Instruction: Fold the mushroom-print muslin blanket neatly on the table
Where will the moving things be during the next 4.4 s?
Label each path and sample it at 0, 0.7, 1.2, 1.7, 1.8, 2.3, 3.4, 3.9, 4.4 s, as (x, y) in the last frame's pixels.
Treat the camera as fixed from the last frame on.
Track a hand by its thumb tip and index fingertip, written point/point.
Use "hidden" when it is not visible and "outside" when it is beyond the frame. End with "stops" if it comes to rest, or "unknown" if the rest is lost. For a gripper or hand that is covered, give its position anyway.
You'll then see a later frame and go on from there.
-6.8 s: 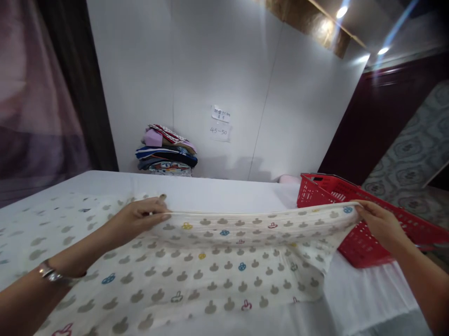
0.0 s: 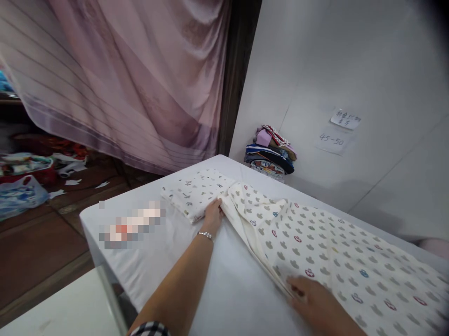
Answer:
mushroom-print muslin blanket: (330, 252) (319, 242) (316, 242) (315, 240) (315, 241) (317, 239) (312, 228) (284, 239) (274, 231)
left hand: (222, 199)/(223, 198) (221, 199)/(223, 198) (220, 198)/(223, 197) (219, 194)/(222, 199) (220, 196)/(222, 199) (224, 198)/(226, 201) (255, 285)/(265, 284) (211, 203)/(213, 207) (199, 196)/(200, 199)
right hand: (292, 296)/(287, 288) (234, 195)/(232, 200) (224, 200)/(222, 206) (221, 200)/(217, 205) (222, 204)/(218, 208) (260, 224)/(254, 228) (247, 212)/(243, 209) (281, 150)/(279, 149) (260, 152)/(255, 155)

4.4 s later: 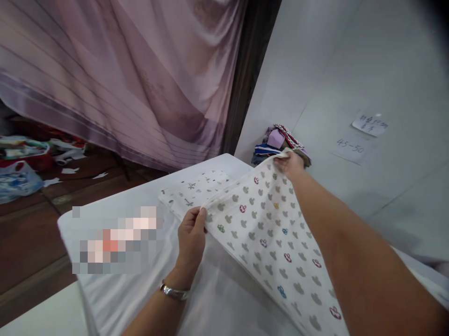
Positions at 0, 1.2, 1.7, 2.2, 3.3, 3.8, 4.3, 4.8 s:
mushroom-print muslin blanket: (298, 261) (351, 276) (367, 302) (363, 298) (372, 305) (369, 306) (379, 303) (371, 303)
left hand: (206, 210)/(206, 213) (197, 211)/(197, 212) (197, 217)/(199, 222) unknown
right hand: (277, 157)/(271, 160) (274, 279)/(272, 256) outside outside outside outside outside outside

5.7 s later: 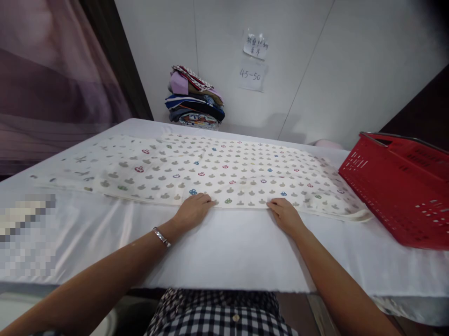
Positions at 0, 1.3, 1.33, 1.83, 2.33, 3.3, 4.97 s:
left hand: (208, 206)/(215, 205) (210, 207)/(213, 209) (210, 206)/(213, 209) (208, 211)/(212, 215) (216, 212)/(228, 210) (254, 215)/(262, 217) (256, 218)/(262, 221)
right hand: (274, 209)/(265, 206) (272, 209)/(262, 205) (272, 208)/(262, 204) (287, 220)/(277, 219) (281, 222)/(273, 219) (361, 213)/(361, 220) (379, 224)/(378, 227)

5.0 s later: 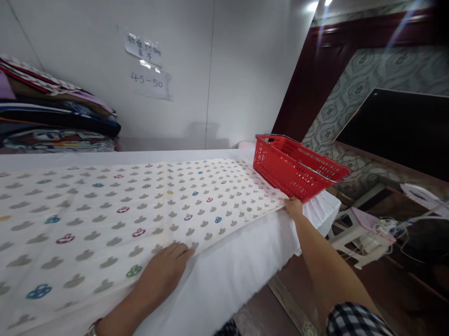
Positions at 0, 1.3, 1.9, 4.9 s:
mushroom-print muslin blanket: (161, 205) (162, 203) (165, 201) (154, 220)
left hand: (181, 258)/(193, 256) (203, 219)/(203, 225) (219, 235)/(219, 236) (95, 312)/(96, 311)
right hand: (284, 200)/(284, 203) (255, 203)/(254, 205) (262, 210)/(258, 210) (177, 271)/(171, 269)

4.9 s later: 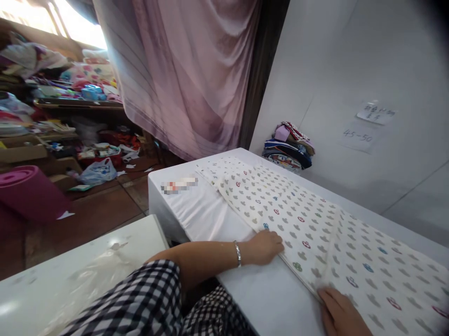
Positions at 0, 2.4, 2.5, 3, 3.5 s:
mushroom-print muslin blanket: (330, 241) (328, 245) (339, 247) (385, 283) (386, 284)
left hand: (276, 253)/(276, 253) (257, 165)/(250, 170) (289, 172)/(283, 176) (387, 291)/(392, 296) (323, 269)/(330, 266)
right hand: (319, 300)/(311, 289) (284, 249)/(278, 245) (311, 234)/(301, 229) (383, 266)/(384, 270) (382, 282)/(380, 279)

